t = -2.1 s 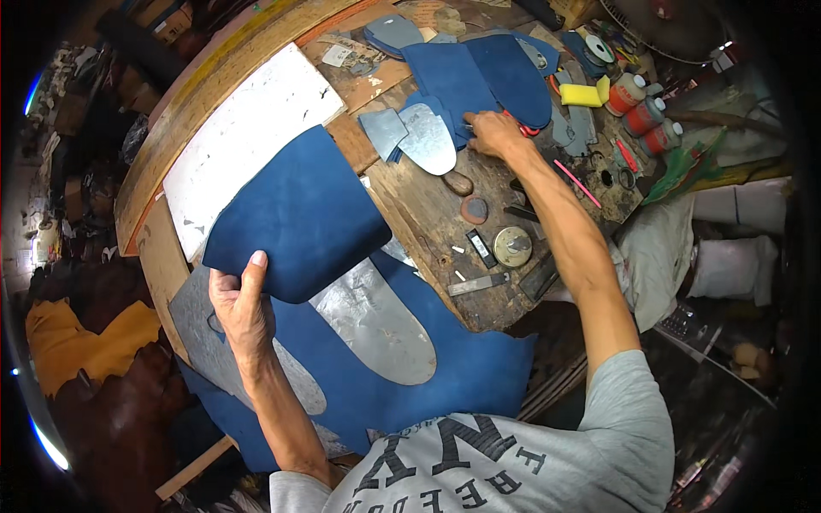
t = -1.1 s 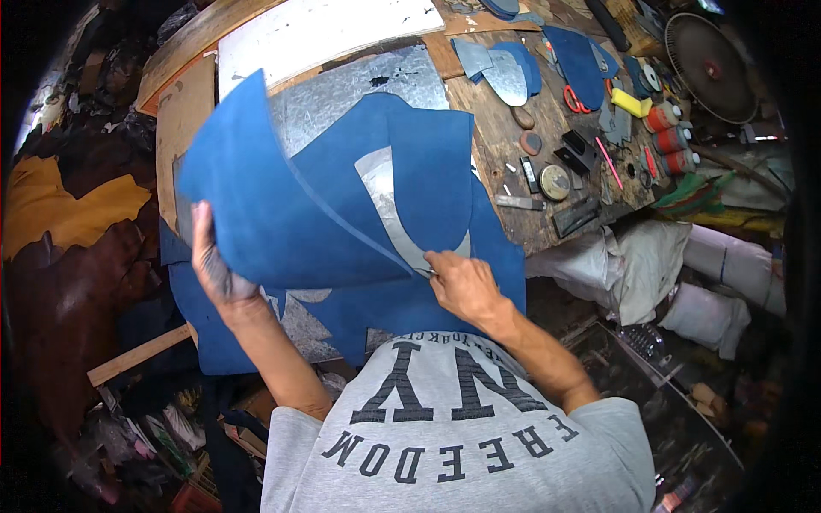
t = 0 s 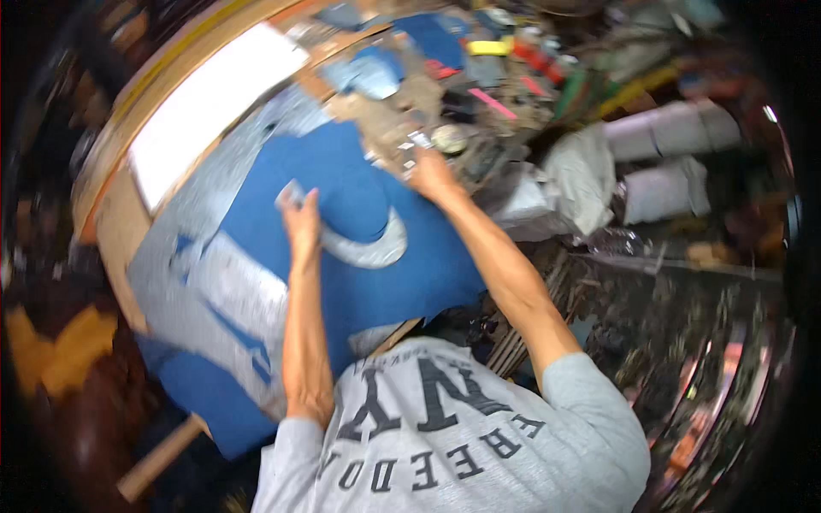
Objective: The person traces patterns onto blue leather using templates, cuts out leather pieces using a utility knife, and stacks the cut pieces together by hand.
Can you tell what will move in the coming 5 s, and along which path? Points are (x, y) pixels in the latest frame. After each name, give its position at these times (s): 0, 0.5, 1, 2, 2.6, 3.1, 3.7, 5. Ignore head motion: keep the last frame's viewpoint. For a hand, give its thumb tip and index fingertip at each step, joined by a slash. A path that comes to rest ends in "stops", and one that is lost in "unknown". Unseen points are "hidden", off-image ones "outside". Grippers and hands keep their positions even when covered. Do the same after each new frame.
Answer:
blue leather cutout: (333, 169) (344, 173) (313, 225) (310, 241) (309, 252) (305, 252) (294, 152) (263, 91)
blue leather cutout: (362, 205) (359, 191) (311, 213) (302, 230) (296, 239) (300, 241) hidden hidden
left hand: (312, 192)/(288, 186) (333, 173)/(312, 175) (277, 249)/(283, 217) (282, 266)/(278, 240) (256, 296)/(248, 281) (263, 280)/(252, 260) (276, 168)/(267, 152) (293, 165)/(265, 160)
right hand: (412, 166)/(414, 160) (380, 194)/(381, 179) (340, 212)/(341, 153) (335, 230)/(329, 214) (356, 231)/(348, 206) (350, 233)/(339, 214) (347, 195)/(336, 166) (438, 60)/(450, 58)

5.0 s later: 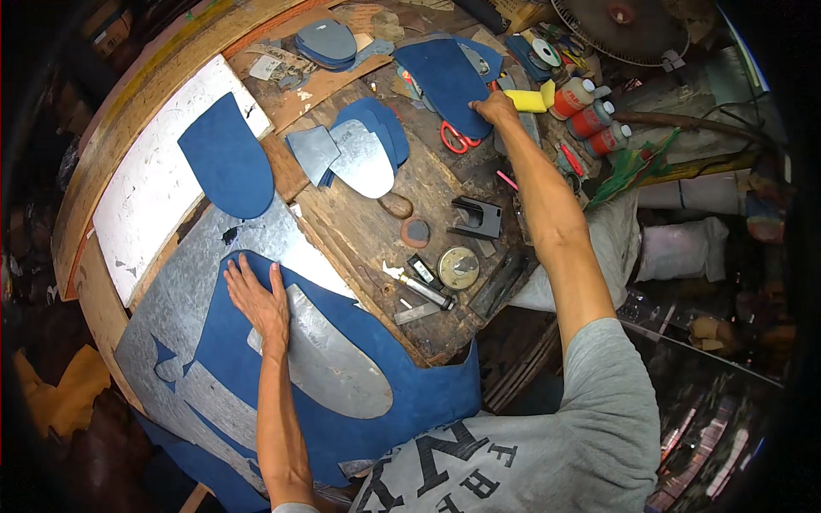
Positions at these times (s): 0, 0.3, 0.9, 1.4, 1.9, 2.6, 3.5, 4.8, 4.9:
dark blue leather cutout: (448, 83) (449, 83) (420, 36) (276, 102) (267, 121) stops
large rounded template: (327, 355) (327, 355) (327, 355) (327, 355) (328, 341) (325, 315) (326, 317) (435, 347) (441, 350)
left hand: (273, 267)/(239, 256) (274, 266)/(239, 255) (284, 261)/(250, 250) (292, 252)/(256, 243) (279, 253)/(253, 243) (362, 478)/(340, 463) (341, 464)/(309, 451) (301, 455)/(283, 440) (305, 449)/(282, 436)
right hand: (472, 107)/(488, 103) (474, 102)/(488, 104) (466, 27)/(451, 8) (319, 102)/(323, 85) (346, 371)/(334, 341) (343, 364)/(344, 322) (344, 373)/(351, 336) (481, 361)/(471, 347) (488, 365)/(478, 352)

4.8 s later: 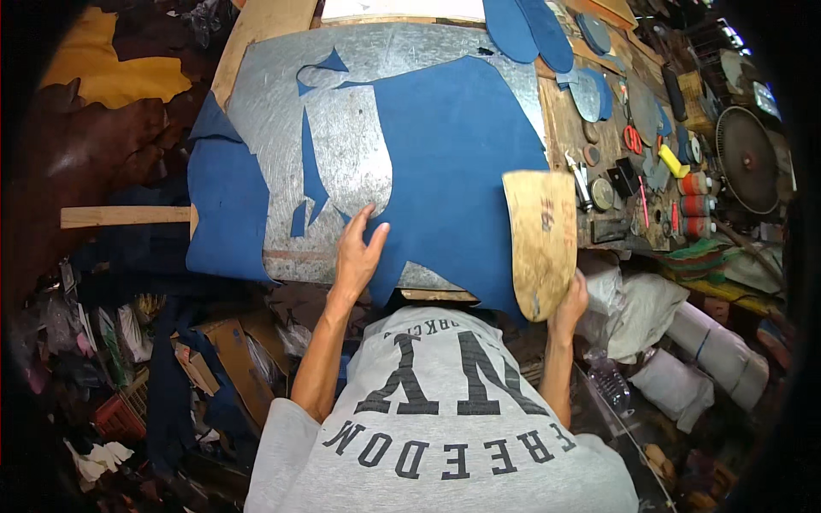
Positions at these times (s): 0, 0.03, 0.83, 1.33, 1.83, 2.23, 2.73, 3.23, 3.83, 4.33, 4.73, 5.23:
large rounded template: (541, 241) (542, 249) (531, 275) (504, 250) (460, 163) (457, 163) (455, 166) (467, 162) (467, 162) (467, 162) (467, 162) (496, 204)
large blue leather sheet: (452, 173) (452, 173) (467, 166) (402, 97) (375, 100) (368, 107) (364, 116) (372, 120) (378, 120) (383, 114) (392, 132) (410, 155)
left hand: (377, 228)/(365, 208) (385, 227)/(370, 203) (426, 156)/(414, 153) (338, 89)/(327, 80) (322, 177)/(303, 146) (275, 158)/(296, 156) (296, 166)/(275, 155) (297, 203)/(279, 197) (310, 190)/(291, 187) (299, 173)/(277, 159) (304, 172)/(293, 159) (334, 251)/(328, 228)
right hand: (574, 268)/(568, 257) (574, 279)/(568, 268) (557, 299)/(553, 297) (542, 280)/(541, 276) (506, 180)/(515, 167) (516, 182)/(519, 170) (513, 191)/(518, 177) (539, 185)/(546, 172) (530, 181)/(540, 167) (548, 210)/(545, 206) (549, 241)/(548, 248) (541, 251)/(564, 232)

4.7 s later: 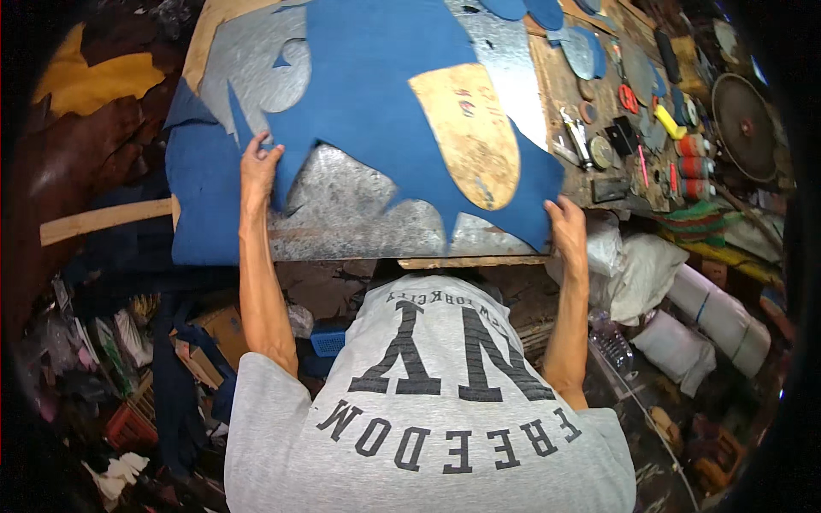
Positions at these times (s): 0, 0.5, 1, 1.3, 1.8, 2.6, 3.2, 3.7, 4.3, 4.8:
large rounded template: (468, 133) (494, 165) (496, 156) (483, 148) (500, 159) stops
large blue leather sheet: (378, 96) (399, 119) (403, 104) stops
small angular metal template: hidden hidden hidden hidden (556, 35) (543, 35) (578, 38) (546, 55) (328, 170) (327, 172)
utility knife: (577, 140) (577, 140) (577, 140) (577, 140) (569, 128) hidden hidden hidden (356, 157) (358, 164)
left hand: (287, 146)/(276, 133) (324, 225)/(317, 201) (297, 215)/(289, 195) (332, 191)/(317, 162) (330, 180)/(307, 158) (328, 185)/(301, 162) (350, 172)/(320, 151) (327, 234)/(303, 215) (342, 194)/(298, 155) (337, 199)/(295, 157)
right hand: (549, 203)/(548, 210) (542, 213)/(564, 193) (497, 207)/(532, 176) (489, 168)/(510, 149) (567, 142)/(570, 122) (542, 43)/(557, 35) (568, 54)/(585, 51) (560, 77)/(560, 81) (362, 169)/(364, 144) (368, 171)/(362, 150)

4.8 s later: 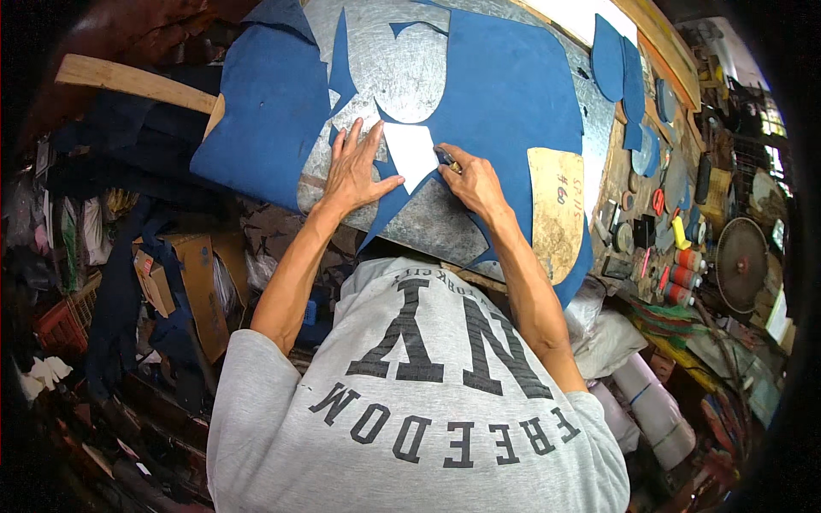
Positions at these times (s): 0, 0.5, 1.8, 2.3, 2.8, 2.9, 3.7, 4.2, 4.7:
small angular metal template: (410, 153) (414, 154) (420, 146) (416, 134) (420, 152) (421, 155) (427, 157) (417, 152) (416, 153)
utility knife: (450, 162) (451, 164) (390, 175) (373, 148) (385, 181) (392, 196) (434, 268) (621, 377) (563, 378)
thin blue leather scrap: hidden hidden hidden hidden (394, 217) (394, 217) (398, 216) (663, 353) hidden
left hand: (399, 180)/(379, 121) (404, 185)/(383, 122) (389, 137)/(406, 131) (385, 136)/(425, 109) (400, 178)/(412, 152) (400, 180)/(412, 153) (394, 159)/(400, 147) stops
right hand: (444, 169)/(444, 146) (447, 169)/(444, 150) (410, 180)/(408, 162) (401, 147)/(405, 136) (415, 185)/(418, 172) (420, 198)/(420, 185) (426, 254)/(413, 224) (638, 360)/(653, 357) (581, 370)/(579, 364)

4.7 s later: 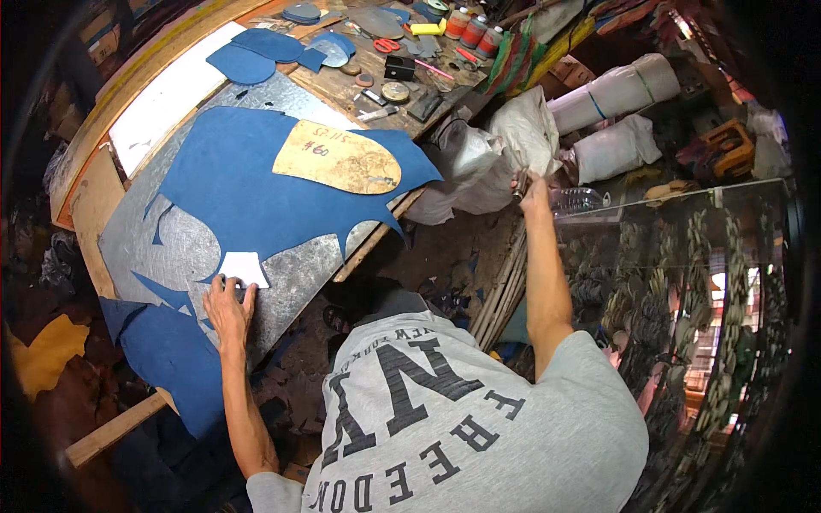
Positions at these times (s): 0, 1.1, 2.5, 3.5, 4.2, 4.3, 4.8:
small angular metal template: (242, 269) (218, 304) (224, 294) (216, 301) (210, 297) (212, 297) (222, 287)
utility knife: (520, 187) (452, 67) (425, 120) (430, 110) (431, 117) (423, 126) (432, 116)
left hand: (249, 288)/(234, 282) (234, 281)/(210, 306) (238, 271)/(213, 299) (232, 279)/(209, 308) (227, 278)/(204, 305) (229, 277)/(205, 305) (240, 268)/(216, 296)
right hand: (523, 165)/(517, 166) (459, 71)/(455, 69) (442, 129)/(428, 121) (440, 130)/(426, 118) (435, 137)/(422, 122) (433, 141)/(417, 129) (445, 127)/(431, 119)

